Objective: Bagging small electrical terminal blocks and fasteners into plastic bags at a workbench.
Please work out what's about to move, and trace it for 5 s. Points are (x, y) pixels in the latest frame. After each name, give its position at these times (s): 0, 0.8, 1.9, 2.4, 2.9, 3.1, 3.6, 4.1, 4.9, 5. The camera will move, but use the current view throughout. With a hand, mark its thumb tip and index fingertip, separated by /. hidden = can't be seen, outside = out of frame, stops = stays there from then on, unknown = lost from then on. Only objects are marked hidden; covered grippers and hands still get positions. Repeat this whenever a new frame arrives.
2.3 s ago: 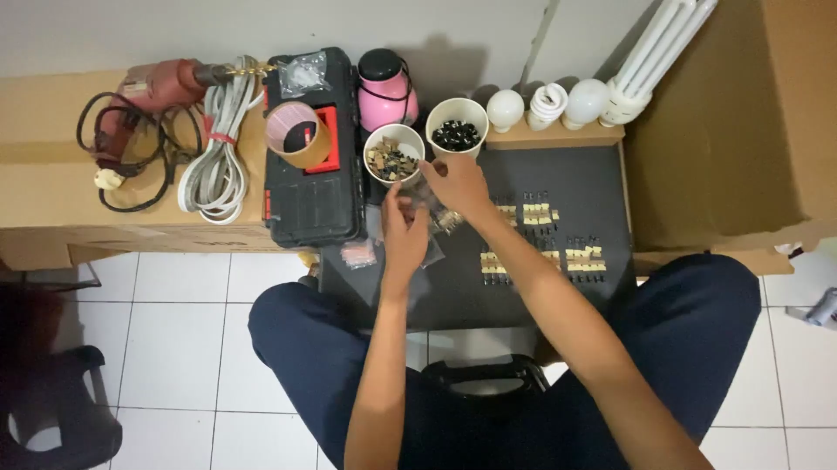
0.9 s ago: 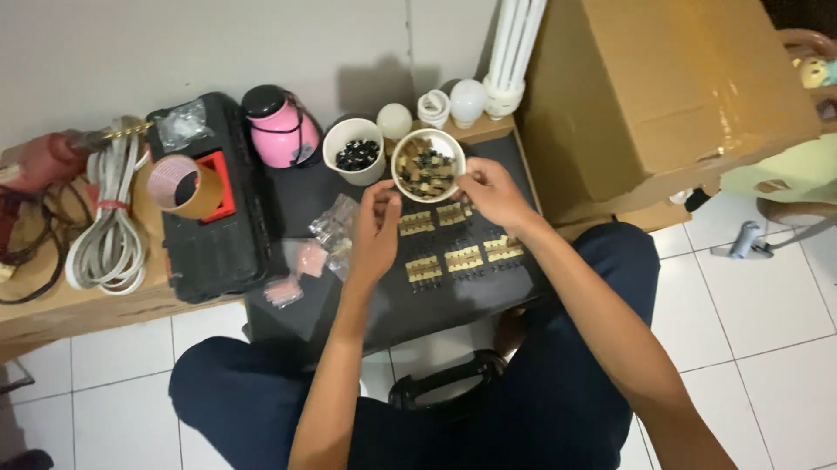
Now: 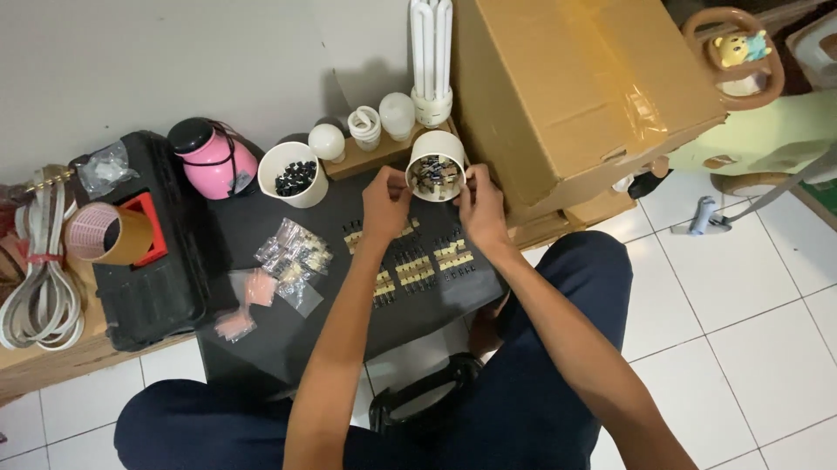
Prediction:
white paper cup of brass-colored terminal pieces: (435, 167) (432, 161) (431, 155) (429, 149) (428, 153) (421, 153) (320, 172) (235, 207) (229, 222) (229, 222)
left hand: (407, 185)/(407, 180) (409, 185)/(403, 191) (409, 183)/(400, 185) (415, 177)/(401, 174) (403, 168)/(399, 157) (389, 161)/(390, 152) (299, 198)/(284, 172) (261, 238)/(212, 231) (269, 253)/(215, 250) (269, 257)/(213, 254)
right hand: (465, 187)/(466, 179) (454, 179)/(461, 179) (450, 172)/(458, 174) (446, 176)/(459, 165) (457, 165)/(458, 152) (452, 168)/(452, 154) (354, 179)/(348, 155) (265, 203)/(264, 179) (259, 222)/(252, 195) (271, 227)/(260, 208)

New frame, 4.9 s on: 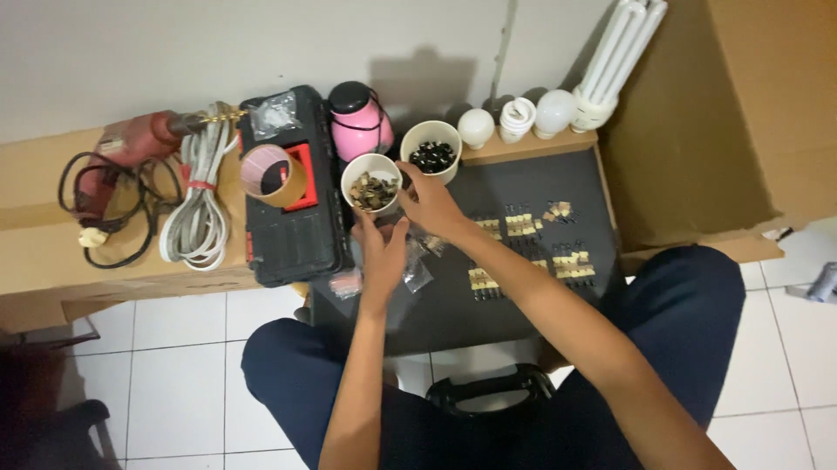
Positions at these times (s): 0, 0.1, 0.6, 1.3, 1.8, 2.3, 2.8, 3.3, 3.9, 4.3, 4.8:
left hand: (407, 222)/(352, 208) (409, 226)/(351, 211) (463, 282)/(441, 258) stops
right hand: (400, 190)/(396, 163) (413, 197)/(404, 177) (565, 215)/(560, 207) (547, 228)/(536, 223) (548, 225)/(538, 217) (561, 224)/(555, 218) (554, 214)/(549, 214) (536, 201)/(534, 198) (529, 197)/(532, 196) (529, 197)/(526, 191) (558, 195)/(549, 187)

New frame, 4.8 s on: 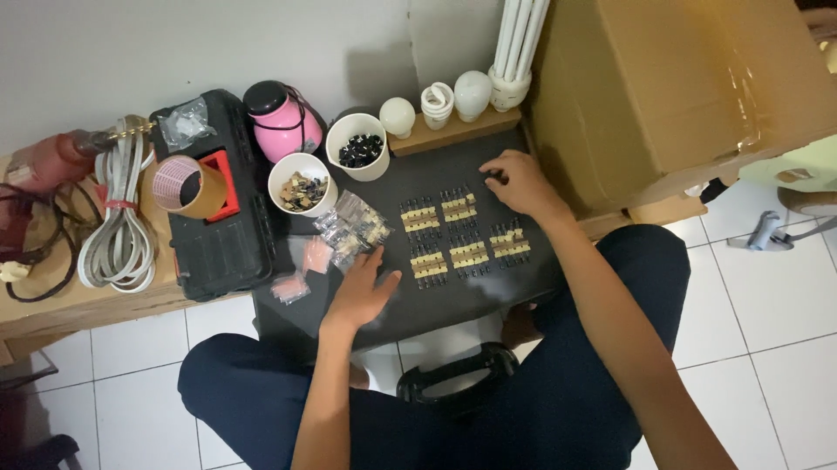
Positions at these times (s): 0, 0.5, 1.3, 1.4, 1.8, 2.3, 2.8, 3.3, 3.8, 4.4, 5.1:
right hand: (488, 177)/(481, 170) (506, 191)/(502, 178) (498, 167)/(492, 161) (498, 177)/(495, 171) (501, 185)/(498, 180) (496, 205)/(489, 198) (497, 201)/(493, 189) (485, 206)/(479, 199) (482, 185)/(481, 176) (486, 204)/(492, 179) (490, 180)/(482, 180)

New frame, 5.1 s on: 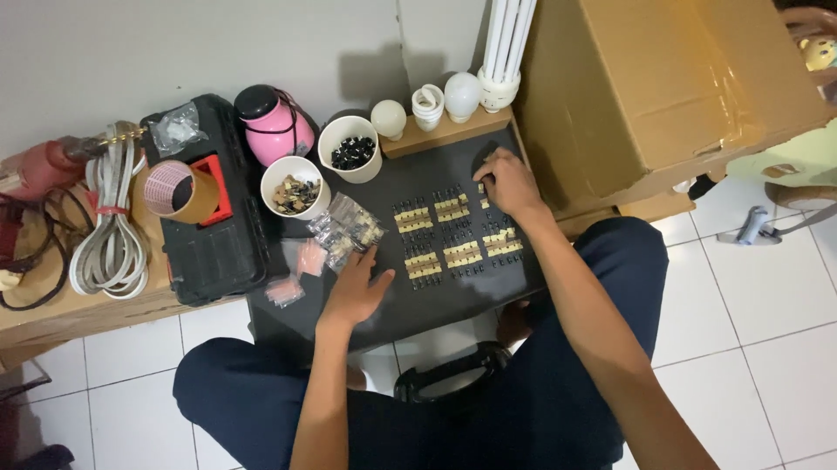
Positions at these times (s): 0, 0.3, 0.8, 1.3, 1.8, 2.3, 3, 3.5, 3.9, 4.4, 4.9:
small brass-colored terminal piece: hidden hidden hidden hidden hidden (487, 163) (489, 169) (494, 194) (490, 198) stops
right hand: (482, 178)/(475, 178) (480, 187)/(478, 173) (486, 195)/(479, 180) (485, 188)/(482, 164) (482, 192)/(476, 175) (486, 173)/(483, 156) (486, 172)/(478, 160) (495, 194)/(487, 186) (494, 199)/(488, 190) stops

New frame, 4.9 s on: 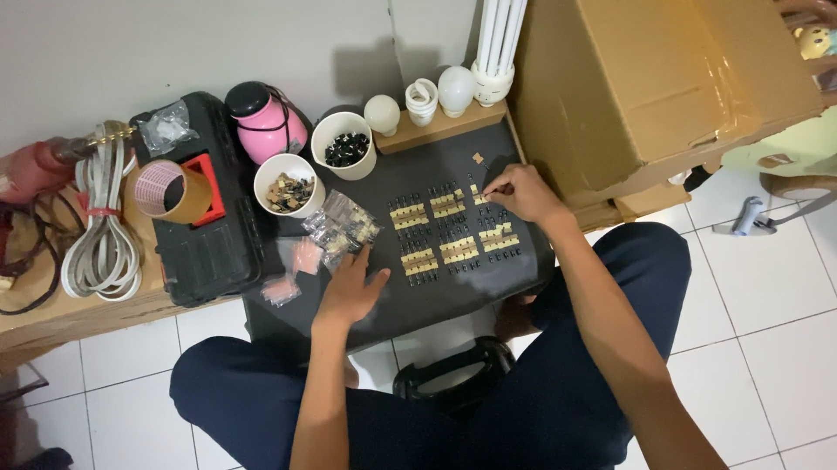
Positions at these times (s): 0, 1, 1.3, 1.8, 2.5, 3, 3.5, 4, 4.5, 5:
small brass-colored terminal piece: (477, 158) (477, 158) (477, 158) (477, 158) (481, 174) (479, 174) (484, 176) (480, 186) stops
right hand: (487, 195)/(483, 192) (487, 194)/(481, 191) (486, 194)/(479, 191) (493, 168)/(485, 157) (494, 170)/(488, 167) (492, 166)/(491, 160) (490, 164)/(489, 159) (479, 174)/(478, 170) (479, 174)/(473, 169) (483, 162)/(478, 158)

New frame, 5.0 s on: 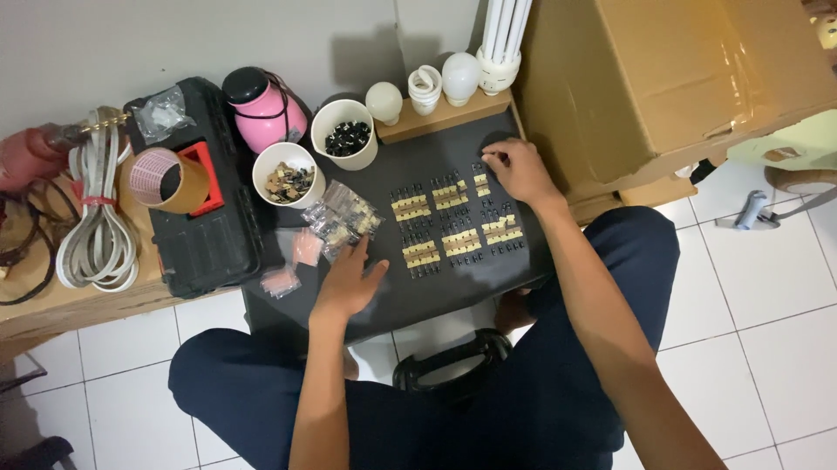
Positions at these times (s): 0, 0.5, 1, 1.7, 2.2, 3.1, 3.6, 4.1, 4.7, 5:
small empty clear plastic bag: hidden (348, 267) (349, 262) (337, 242) (363, 242) (367, 238) (369, 245) (377, 247) (354, 233) (351, 233)
left hand: (386, 261)/(363, 240) (342, 242)/(320, 224) (342, 247)/(319, 225) (333, 237)/(319, 231) (327, 206)/(370, 200) (350, 222)/(399, 203) (360, 229)/(404, 229) (369, 227)/(399, 211) (330, 220)/(373, 204) (318, 220)/(368, 203)
right hand: (486, 153)/(482, 149) (478, 151)/(471, 151) (395, 207)/(388, 201) (348, 241)/(347, 229) (372, 227)/(378, 212) (360, 245)/(353, 222) (356, 253)/(370, 248) (367, 245)/(366, 243) (389, 219)/(388, 215) (412, 254)/(404, 237)

